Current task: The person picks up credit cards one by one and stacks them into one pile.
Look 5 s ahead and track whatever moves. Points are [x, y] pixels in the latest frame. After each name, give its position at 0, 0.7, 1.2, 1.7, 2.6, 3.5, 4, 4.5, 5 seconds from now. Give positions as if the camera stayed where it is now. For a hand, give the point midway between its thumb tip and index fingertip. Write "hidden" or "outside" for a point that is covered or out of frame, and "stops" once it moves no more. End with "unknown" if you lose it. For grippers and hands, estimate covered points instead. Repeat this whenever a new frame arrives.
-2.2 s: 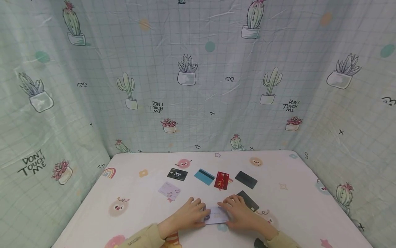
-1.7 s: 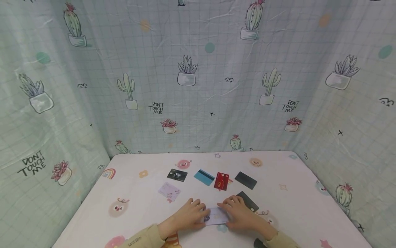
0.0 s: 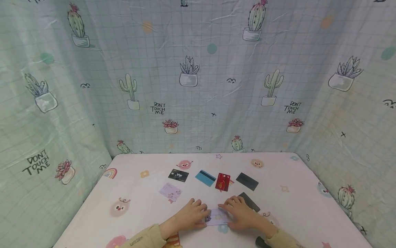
left hand: [208, 221] [208, 220] [208, 221] [205, 219] [193, 217] [188, 205] [192, 195] [196, 185] [199, 180]
right hand: [221, 216] [221, 216] [221, 214] [219, 212] [212, 206] [209, 197] [209, 192] [209, 185] [210, 182]

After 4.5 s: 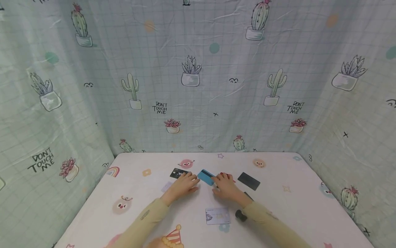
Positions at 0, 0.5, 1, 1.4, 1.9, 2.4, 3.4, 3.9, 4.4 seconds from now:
left hand: [197, 185] [201, 179] [204, 176] stops

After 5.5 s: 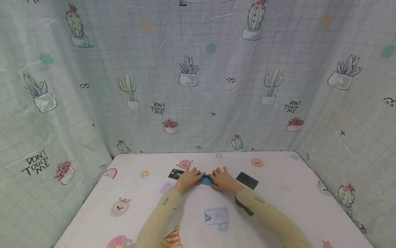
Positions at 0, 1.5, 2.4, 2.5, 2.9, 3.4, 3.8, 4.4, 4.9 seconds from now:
blue card with dark stripe: [206, 180] [206, 180] [207, 180] [207, 180] [207, 181] [208, 182] [208, 184] [209, 186] [209, 189]
left hand: [202, 179] [202, 180] [203, 180] [203, 181] [203, 181] [203, 182] [204, 184] [204, 187] [205, 190]
right hand: [209, 182] [209, 181] [208, 180] [209, 180] [210, 181] [210, 182] [211, 184] [211, 187] [212, 189]

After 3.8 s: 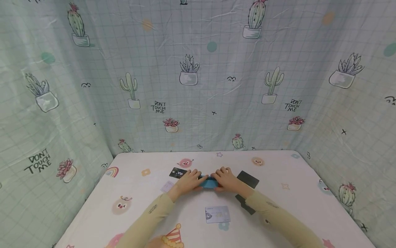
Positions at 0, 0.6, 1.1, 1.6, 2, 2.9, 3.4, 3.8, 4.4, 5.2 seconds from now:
blue card with dark stripe: [209, 183] [209, 185] [210, 188] [210, 190] [210, 192] [212, 198] [213, 203] [215, 207] [217, 210] [218, 213]
left hand: [204, 182] [205, 186] [205, 188] [206, 192] [205, 195] [205, 199] [207, 205] [208, 209] [209, 212] [210, 216]
right hand: [211, 183] [212, 186] [213, 188] [213, 191] [214, 193] [216, 198] [218, 204] [220, 207] [220, 210] [222, 212]

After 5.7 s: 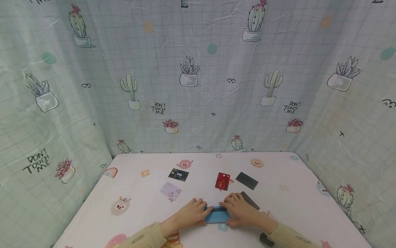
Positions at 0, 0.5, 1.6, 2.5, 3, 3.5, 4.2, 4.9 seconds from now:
left hand: [209, 218] [209, 219] [209, 219] [209, 216] [209, 217] [208, 216] [208, 214] [208, 206]
right hand: [221, 215] [221, 215] [221, 215] [222, 215] [222, 215] [222, 215] [224, 210] [229, 202]

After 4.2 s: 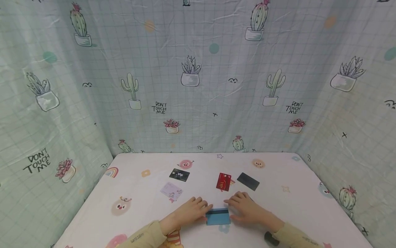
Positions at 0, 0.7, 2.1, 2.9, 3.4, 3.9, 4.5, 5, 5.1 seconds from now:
left hand: [209, 214] [209, 206] [215, 191] [218, 189] stops
right hand: [225, 210] [230, 203] [233, 188] [226, 181] [225, 181] [225, 182] stops

